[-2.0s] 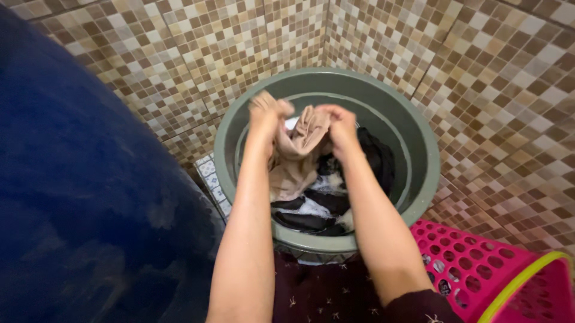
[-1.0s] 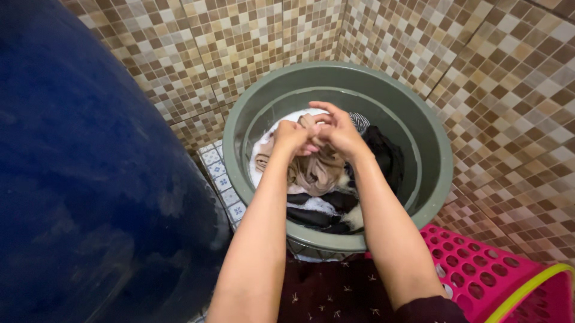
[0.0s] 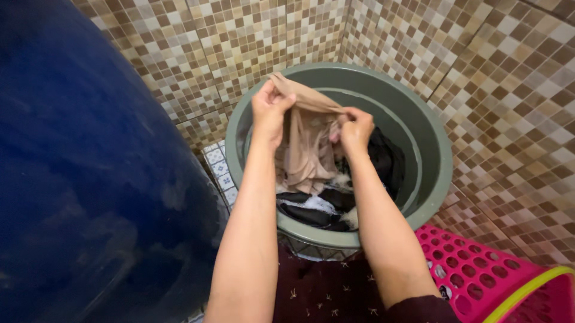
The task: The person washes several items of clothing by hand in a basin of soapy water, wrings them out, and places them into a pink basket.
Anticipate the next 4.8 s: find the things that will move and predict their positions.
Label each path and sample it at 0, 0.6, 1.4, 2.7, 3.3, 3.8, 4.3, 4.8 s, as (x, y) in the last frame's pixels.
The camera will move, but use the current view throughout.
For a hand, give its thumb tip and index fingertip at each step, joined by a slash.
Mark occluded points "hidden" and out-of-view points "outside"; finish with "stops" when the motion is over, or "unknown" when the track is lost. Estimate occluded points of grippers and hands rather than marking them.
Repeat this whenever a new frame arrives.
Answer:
beige garment: (307, 139) (314, 147) (308, 140) (295, 136) (311, 136) (305, 69) (316, 129) (296, 148)
left hand: (294, 95)/(289, 75) (316, 157)/(303, 153) (284, 105)/(286, 96) (307, 165)/(304, 141) (300, 137)/(298, 129) outside (296, 102)/(302, 80) (303, 153)/(294, 146)
right hand: (339, 117)/(334, 114) (353, 119)/(354, 118) (340, 139)/(338, 129) (310, 163)/(309, 143) (326, 130)/(330, 111) (347, 27)/outside (327, 109)/(330, 76) (309, 155)/(309, 126)

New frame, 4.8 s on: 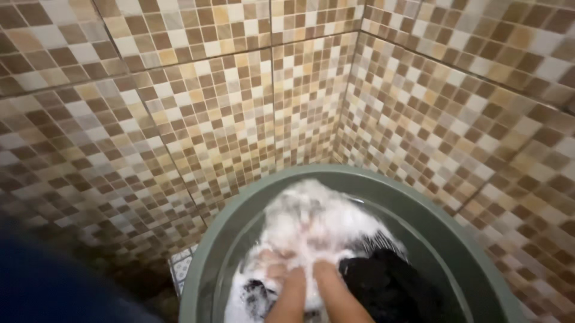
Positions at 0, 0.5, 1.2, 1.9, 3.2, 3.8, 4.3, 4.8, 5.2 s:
beige garment: (292, 251) (293, 232) (353, 227) (341, 243) (315, 259) (312, 268) (345, 262) (320, 244) (322, 259)
left hand: (301, 258)/(289, 247) (308, 238)/(306, 230) outside/(287, 252) (302, 212)/(323, 195) (253, 216)/(278, 195) (267, 203)/(296, 195) (267, 212)/(308, 188) (317, 183)/(314, 176) (331, 200)/(320, 191)
right hand: (309, 262)/(307, 224) (311, 246)/(318, 214) (508, 135)/(493, 113) (392, 264)/(366, 273) (394, 266)/(340, 244) (325, 299)/(336, 255) (414, 286)/(349, 252) (352, 289)/(325, 269) (291, 298)/(332, 253)

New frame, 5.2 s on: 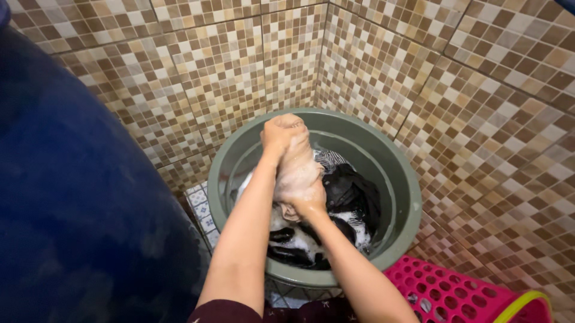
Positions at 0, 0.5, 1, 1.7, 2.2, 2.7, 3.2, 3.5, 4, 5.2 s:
beige garment: (297, 169) (304, 169) (305, 160) (309, 154) (294, 166) (297, 177) (321, 176) (298, 172) (330, 166) outside
left hand: (303, 128)/(296, 123) (307, 135)/(289, 129) (263, 121)/(280, 124) (289, 102)/(298, 94) (300, 123)/(302, 120) (308, 139)/(297, 133) (337, 147)/(329, 136) (304, 130)/(291, 127) (304, 112)/(312, 120) (472, 321)/(494, 302)
right hand: (276, 192)/(305, 165) (286, 189)/(314, 172) (315, 174)/(295, 168) (350, 173)/(294, 162) (292, 181)/(294, 187) (282, 189)/(283, 198) (287, 189)/(317, 175) (282, 190)/(307, 176) (327, 188)/(356, 165) outside/(482, 320)

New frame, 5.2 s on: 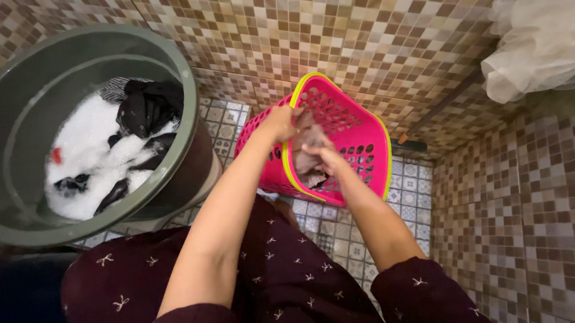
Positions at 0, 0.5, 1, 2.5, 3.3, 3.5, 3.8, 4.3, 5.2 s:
beige garment: (308, 148) (306, 162) hidden hidden hidden hidden hidden hidden hidden
red garment: (57, 156) (57, 156) (57, 156) (57, 156) hidden hidden hidden (75, 148) (11, 125)
left hand: (296, 133)/(302, 109) (289, 128)/(298, 115) (217, 111)/(242, 116) (104, 138)/(101, 130) outside outside outside outside outside
right hand: (307, 145)/(313, 126) (305, 135)/(301, 131) (182, 24)/(181, 24) (32, 188)/(1, 185) (117, 115)/(112, 113) (112, 122)/(108, 101) (80, 172)/(65, 157) (65, 135)/(63, 130) (68, 87)/(66, 79)

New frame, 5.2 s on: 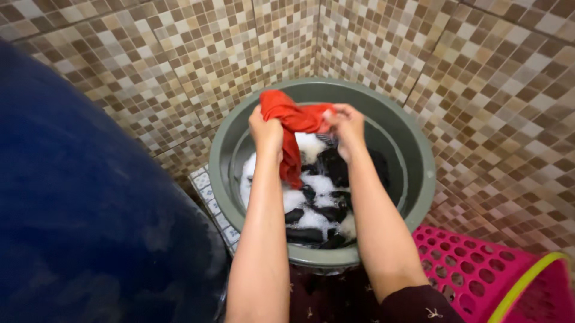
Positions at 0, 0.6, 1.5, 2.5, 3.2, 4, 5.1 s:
red garment: (289, 126) (306, 131) (305, 146) (301, 151) (301, 152) (289, 165) (304, 150)
left hand: (276, 112)/(273, 97) (260, 122)/(262, 101) (292, 152)/(278, 119) (273, 144)/(276, 123) (274, 139)/(276, 130) (272, 134)/(269, 130) (278, 142)/(279, 133)
right hand: (328, 115)/(331, 110) (356, 99)/(367, 85) (339, 108)/(324, 91) (333, 114)/(328, 110) (311, 120)/(313, 114) (288, 154)/(280, 133) (321, 120)/(316, 107)

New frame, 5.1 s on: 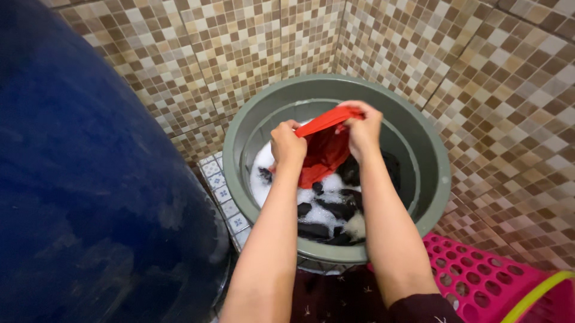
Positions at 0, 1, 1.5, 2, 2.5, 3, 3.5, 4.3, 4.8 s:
red garment: (322, 148) (309, 139) (306, 152) (301, 133) (299, 67) (293, 137) (284, 131) (339, 134) (348, 107)
left hand: (297, 137)/(298, 128) (284, 130)/(277, 122) (280, 129)/(279, 118) (290, 143)/(282, 131) (297, 136)/(274, 140) (279, 134)/(267, 123) (292, 138)/(272, 127) (325, 110)/(310, 95) (359, 103)/(364, 65)
right hand: (342, 120)/(339, 106) (309, 90)/(305, 82) (318, 149)/(309, 141) (296, 146)/(288, 143) (326, 26)/outside (290, 127)/(284, 118) (287, 128)/(280, 124) (394, 148)/(385, 139) (325, 139)/(331, 128)

